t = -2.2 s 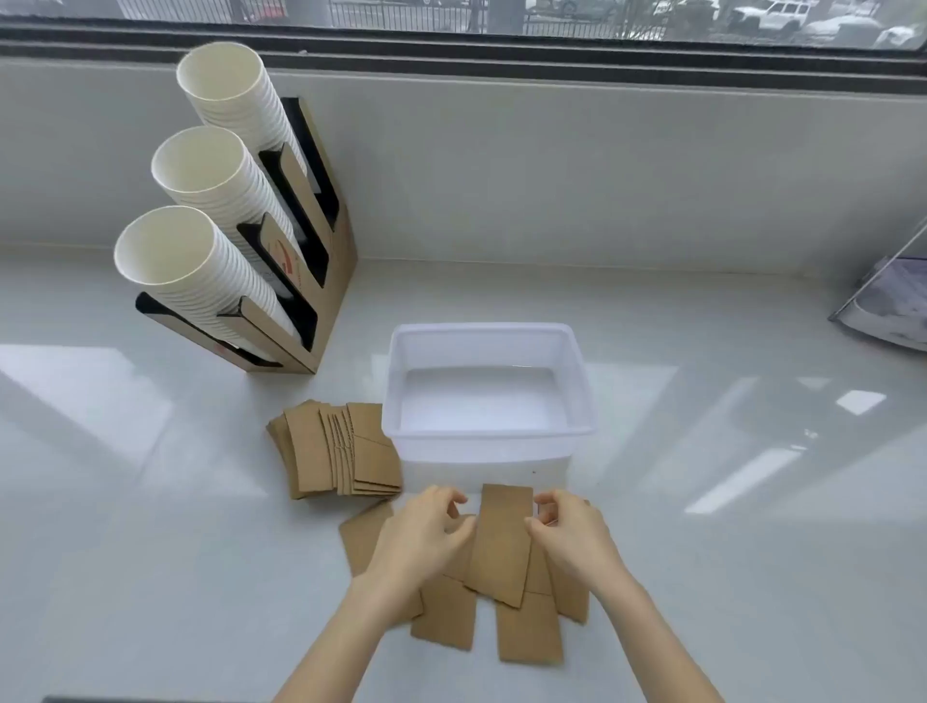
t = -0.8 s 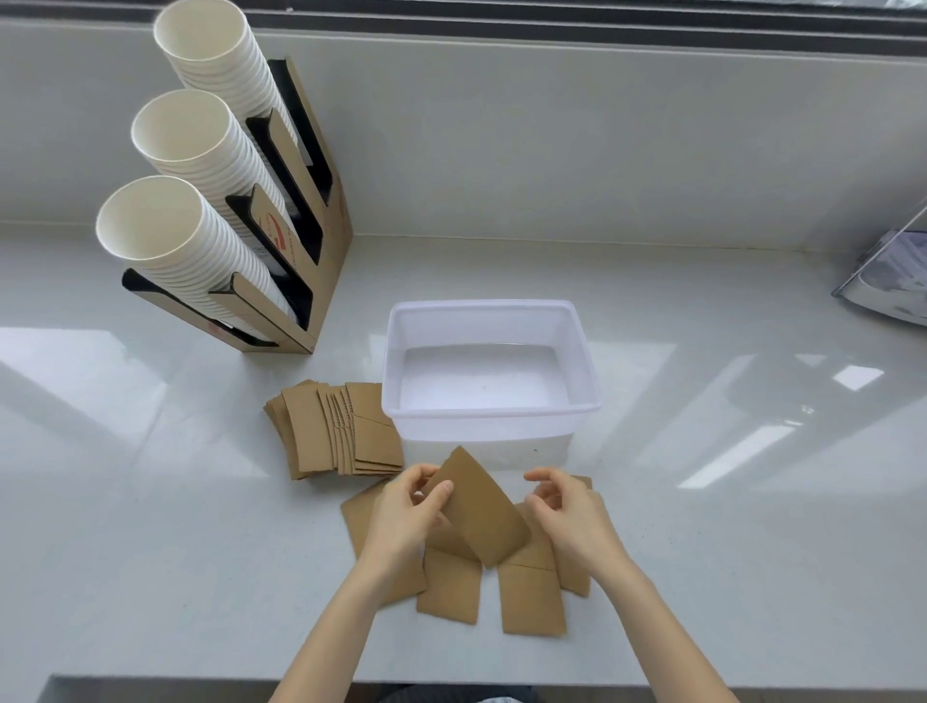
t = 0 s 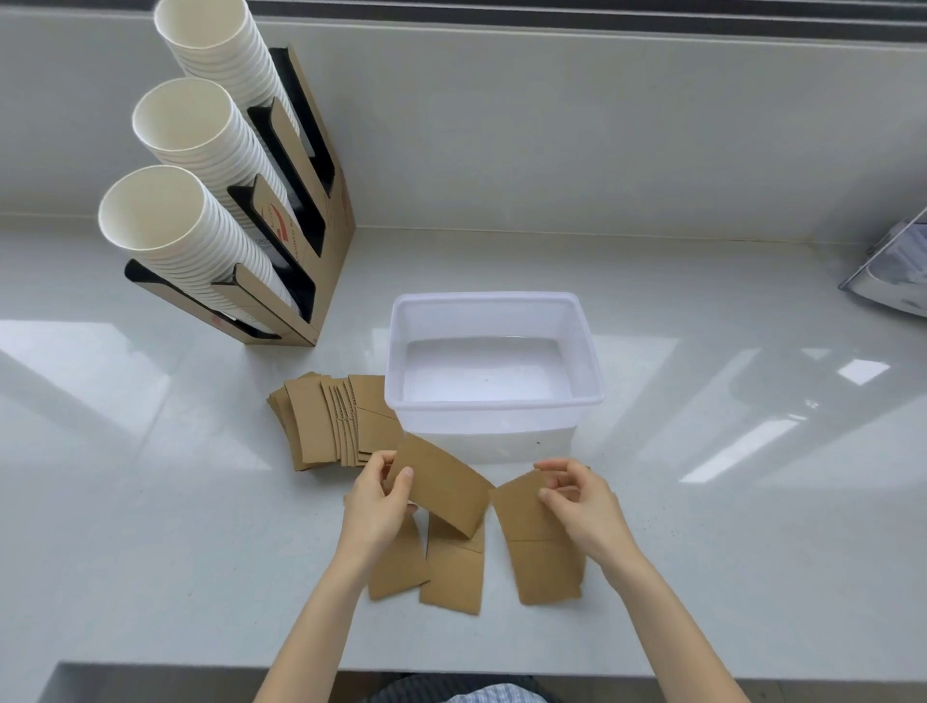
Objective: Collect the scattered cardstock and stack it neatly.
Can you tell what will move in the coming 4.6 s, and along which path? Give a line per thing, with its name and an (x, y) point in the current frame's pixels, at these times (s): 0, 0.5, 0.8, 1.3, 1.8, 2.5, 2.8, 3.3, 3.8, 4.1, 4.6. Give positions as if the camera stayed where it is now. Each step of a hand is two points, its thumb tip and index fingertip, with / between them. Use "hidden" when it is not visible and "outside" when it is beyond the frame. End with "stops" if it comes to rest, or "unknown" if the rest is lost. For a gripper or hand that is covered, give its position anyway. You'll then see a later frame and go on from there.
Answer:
brown cardstock sleeve: (440, 484) (454, 470) hidden hidden hidden hidden hidden hidden hidden hidden hidden
brown cardstock sleeve: (537, 538) (500, 503) (489, 509) (458, 491) (453, 494) hidden hidden hidden hidden hidden hidden
brown cardstock sleeve: (578, 558) (578, 558) (578, 558) (562, 512) (544, 488) (459, 496) (420, 486) (364, 481) (369, 486) (391, 499) hidden
brown cardstock sleeve: (455, 560) (455, 560) (455, 560) (455, 560) (455, 560) (455, 560) (455, 560) (449, 549) (487, 523) (477, 501) (444, 516)
left hand: (406, 463)/(413, 456) (442, 478)/(463, 472) (460, 482)/(468, 473) (418, 470)/(429, 467) (412, 476)/(424, 472) (439, 488)/(439, 465) (401, 482)/(396, 463) (350, 480)/(345, 458) (351, 476)/(351, 456) (384, 482)/(390, 465) (423, 491)/(418, 471)
right hand: (541, 487)/(533, 464) (495, 453)/(482, 442) (484, 456)/(471, 446) (534, 502)/(591, 486) (557, 474)/(549, 447) (455, 479)/(452, 456) (468, 466)/(465, 454) (449, 528)/(472, 481) (496, 476)/(491, 452) (462, 462)/(455, 457) (430, 468)/(422, 457)

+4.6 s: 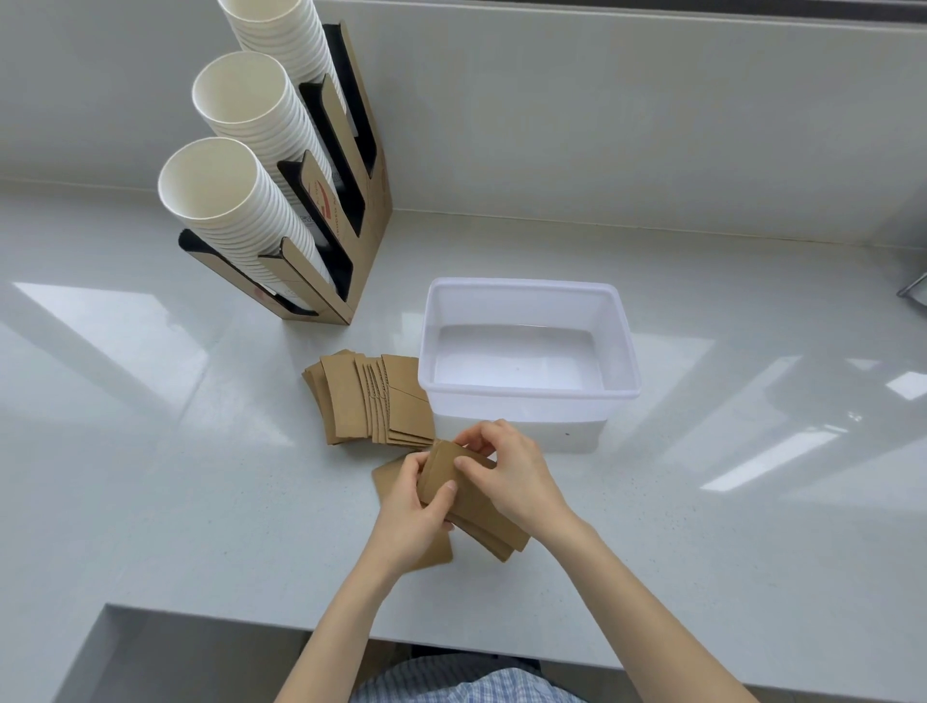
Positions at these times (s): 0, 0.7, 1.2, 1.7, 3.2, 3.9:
brown cardstock sleeve: (475, 496) (343, 481) (329, 488) (342, 473) hidden hidden
brown cardstock sleeve: (410, 515) (410, 515) (410, 501) (468, 481) (509, 477) (495, 497)
left hand: (452, 472)/(448, 452) (307, 477)/(296, 460) (294, 483)/(282, 466) (308, 469)/(295, 451) (467, 473)/(470, 452) (465, 506)/(440, 444)
right hand: (460, 450)/(452, 439) (414, 497)/(441, 460) (402, 521)/(430, 474) (470, 514)/(485, 451) (540, 481)/(542, 440) (535, 498)/(519, 459)

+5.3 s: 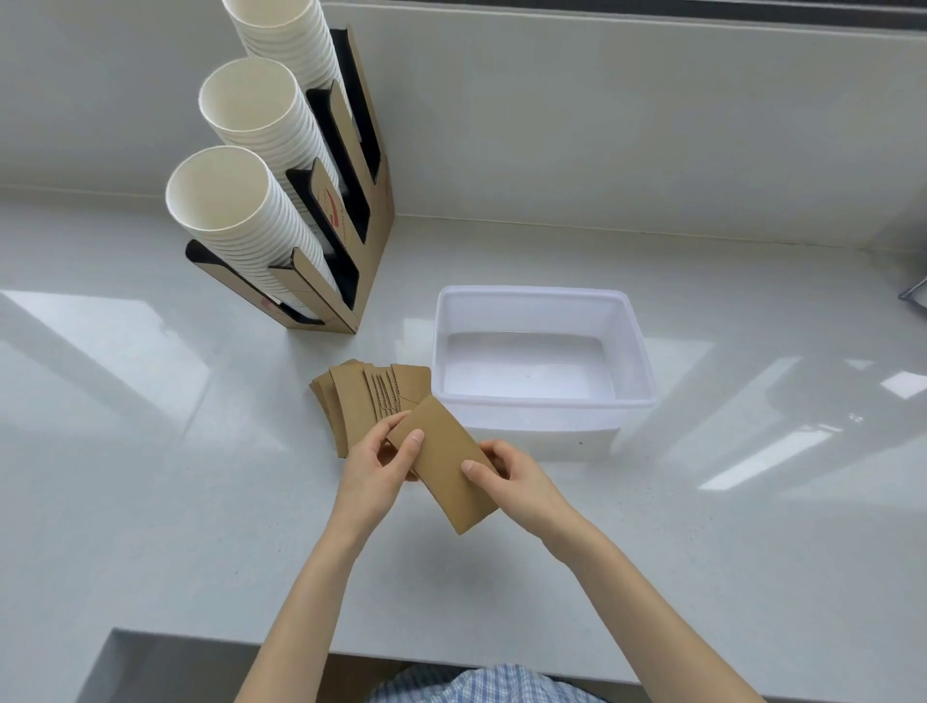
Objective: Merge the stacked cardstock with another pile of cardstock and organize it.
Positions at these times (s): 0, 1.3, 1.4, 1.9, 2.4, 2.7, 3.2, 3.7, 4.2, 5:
pile of brown cardstock sleeves: (369, 406) (378, 409) (377, 410) (367, 415) (359, 425) (362, 431) (358, 443) (425, 449) (523, 437) (510, 449)
left hand: (415, 424)/(417, 407) (391, 399)/(315, 394) (391, 402)/(314, 393) (373, 407)/(324, 386) (373, 415)/(328, 395) (377, 424)/(362, 400) (377, 438)/(348, 413) (441, 479)/(421, 431) (539, 489)/(522, 409) (530, 487)/(503, 392)
right hand: (459, 456)/(455, 450) (411, 414)/(426, 417) (405, 414)/(424, 411) (383, 416)/(402, 398) (373, 418)/(387, 400) (374, 429)/(404, 405) (367, 449)/(384, 424) (442, 486)/(454, 425) (526, 486)/(550, 414) (507, 499)/(525, 418)

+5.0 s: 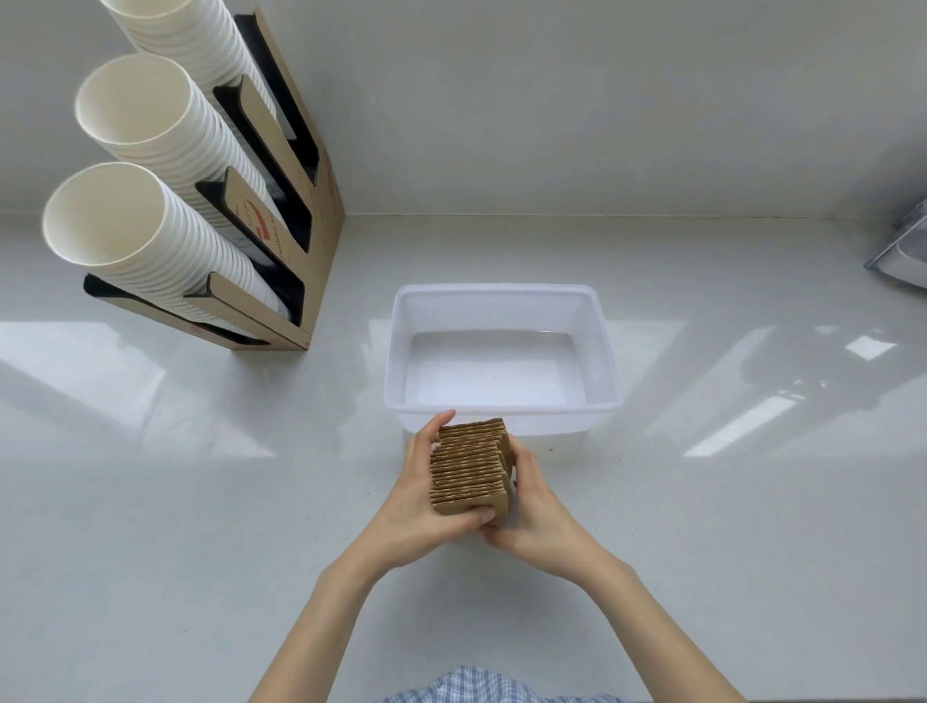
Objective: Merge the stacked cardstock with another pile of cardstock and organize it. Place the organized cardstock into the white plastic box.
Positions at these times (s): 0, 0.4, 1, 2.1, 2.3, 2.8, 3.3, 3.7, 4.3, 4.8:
pile of brown cardstock sleeves: (471, 470) (464, 472) (466, 484) (476, 493) (476, 492) (476, 495) (477, 488) (480, 493) (467, 438) (458, 421)
left hand: (492, 513)/(457, 412) (479, 519)/(466, 420) (454, 524)/(435, 451) (459, 540)/(429, 438) (457, 540)/(417, 436) (453, 540)/(435, 451) (452, 532)/(432, 449) (454, 538)/(442, 468) (440, 435)/(434, 394) (427, 402)/(433, 375)
right hand: (471, 523)/(487, 432) (469, 520)/(479, 432) (500, 519)/(482, 418) (506, 531)/(521, 436) (512, 534)/(525, 438) (499, 528)/(518, 437) (502, 525)/(503, 447) (508, 545)/(510, 463) (484, 492)/(503, 420) (513, 384)/(506, 351)

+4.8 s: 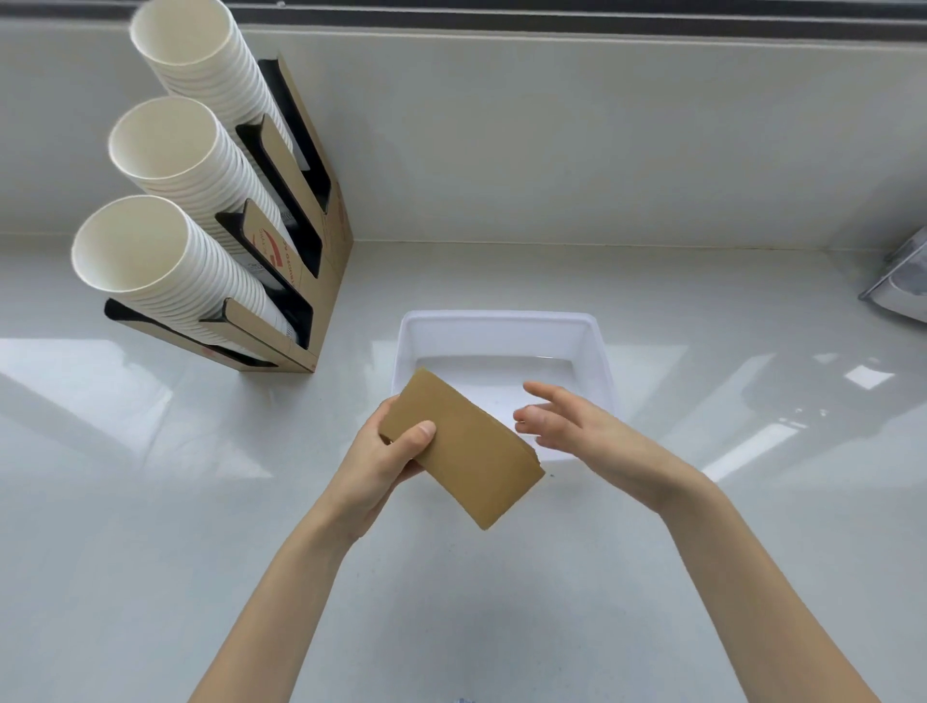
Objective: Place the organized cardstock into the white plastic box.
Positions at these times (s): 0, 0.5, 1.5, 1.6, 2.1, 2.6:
pile of brown cardstock sleeves: (462, 448) (474, 430) (442, 380) (435, 382) (429, 388) (426, 385)
left hand: (433, 429)/(438, 401) (454, 396)/(451, 367) (396, 363)/(397, 356) stops
right hand: (517, 413)/(510, 379) (477, 422)/(460, 388) (435, 363)/(444, 375) (430, 368)/(440, 379) (430, 367)/(439, 383) (442, 369)/(457, 372)

